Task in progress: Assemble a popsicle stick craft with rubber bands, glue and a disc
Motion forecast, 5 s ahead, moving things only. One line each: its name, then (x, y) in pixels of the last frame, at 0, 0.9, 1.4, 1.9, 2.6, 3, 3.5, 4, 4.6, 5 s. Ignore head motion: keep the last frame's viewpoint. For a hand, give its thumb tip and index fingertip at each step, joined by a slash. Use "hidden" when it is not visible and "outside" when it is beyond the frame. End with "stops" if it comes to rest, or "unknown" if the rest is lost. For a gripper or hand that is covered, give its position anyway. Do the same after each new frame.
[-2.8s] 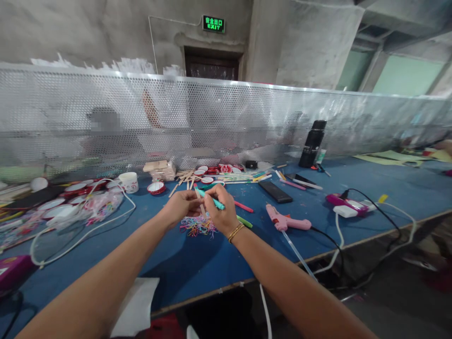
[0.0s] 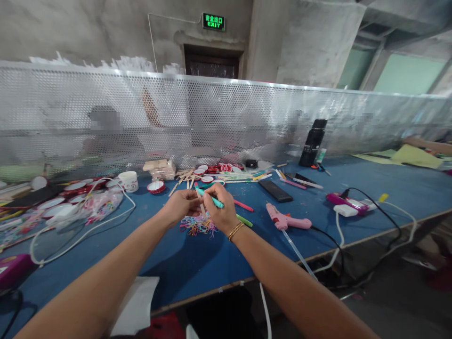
right hand: (206, 195)/(206, 197) (207, 193)/(207, 195) (207, 194)/(207, 195) (207, 194)/(207, 195) (206, 194)/(206, 196) (206, 195)/(206, 196) (206, 194)/(206, 196) (207, 192)/(207, 195) (213, 190)/(205, 187) (213, 188)/(211, 193)

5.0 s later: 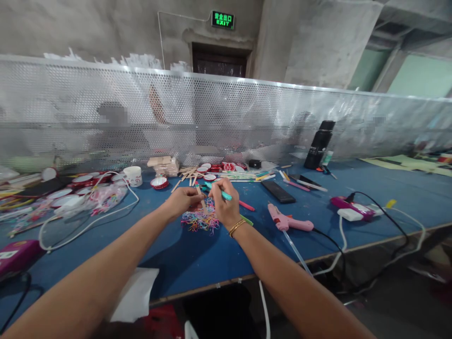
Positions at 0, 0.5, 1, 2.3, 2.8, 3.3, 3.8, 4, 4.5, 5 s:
teal marker pen: (219, 191) (214, 193) (212, 195) stops
right hand: (215, 185)/(213, 190) (210, 190)/(209, 190) stops

